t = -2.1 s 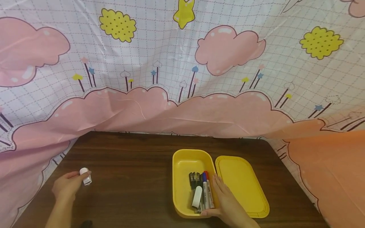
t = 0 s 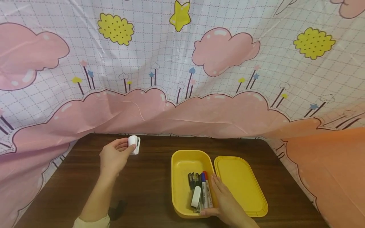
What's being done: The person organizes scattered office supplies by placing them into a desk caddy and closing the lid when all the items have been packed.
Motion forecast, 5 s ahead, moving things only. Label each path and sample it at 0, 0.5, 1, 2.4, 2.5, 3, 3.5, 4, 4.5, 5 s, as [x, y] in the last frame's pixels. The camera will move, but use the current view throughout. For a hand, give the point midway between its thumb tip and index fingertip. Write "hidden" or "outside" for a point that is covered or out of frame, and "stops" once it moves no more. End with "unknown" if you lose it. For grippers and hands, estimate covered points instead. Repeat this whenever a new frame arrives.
small white stapler: [134, 144] [163, 148] [178, 158] [194, 175] [194, 175] [196, 177] stops
left hand: [136, 141] [164, 145] [179, 154] [196, 173] [196, 173] [196, 172] [197, 171] [196, 170] [194, 167] [190, 159]

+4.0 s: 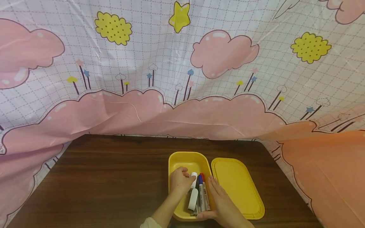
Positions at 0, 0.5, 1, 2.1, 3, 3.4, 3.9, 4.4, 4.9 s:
left hand: [194, 172] [192, 169] [187, 161] [175, 166] [182, 192] stops

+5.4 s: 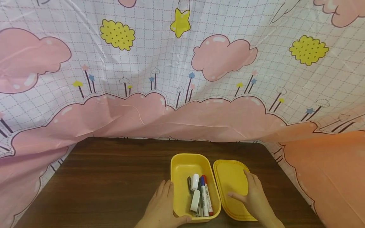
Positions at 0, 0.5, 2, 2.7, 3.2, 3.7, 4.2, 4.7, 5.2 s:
yellow plastic lid: [239, 189] [239, 189] [237, 189] [237, 189] [237, 187] [241, 180] [246, 166] [238, 157] [227, 151]
right hand: [238, 179] [250, 186] [248, 194] [249, 193] [251, 189] [256, 182] [262, 171] [252, 163] [239, 161]

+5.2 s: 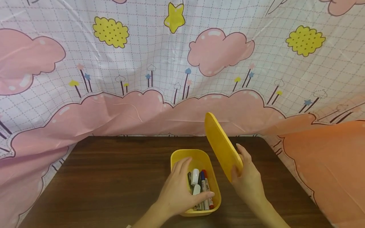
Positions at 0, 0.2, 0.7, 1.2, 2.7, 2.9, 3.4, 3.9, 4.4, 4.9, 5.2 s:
yellow plastic lid: [224, 147] [217, 144] [209, 148] [208, 152] [204, 154] [204, 158] [201, 166] [198, 175] [196, 178] stops
left hand: [204, 172] [209, 168] [210, 160] [205, 160] [191, 159] [190, 160] [186, 168] [183, 175] [180, 179] [178, 181] [178, 181]
right hand: [237, 156] [231, 160] [218, 168] [215, 170] [233, 157] [229, 161] [224, 171] [220, 179] [218, 181] [217, 182] [216, 184]

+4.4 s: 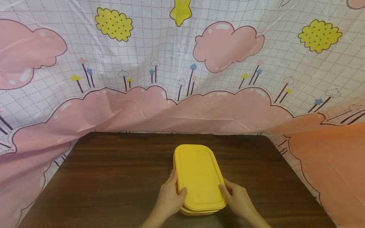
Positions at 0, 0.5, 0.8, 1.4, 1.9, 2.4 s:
left hand: [184, 178] [181, 179] [181, 180] [181, 181] [183, 176] [189, 183]
right hand: [222, 180] [220, 182] [220, 183] [218, 183] [218, 175] [212, 177]

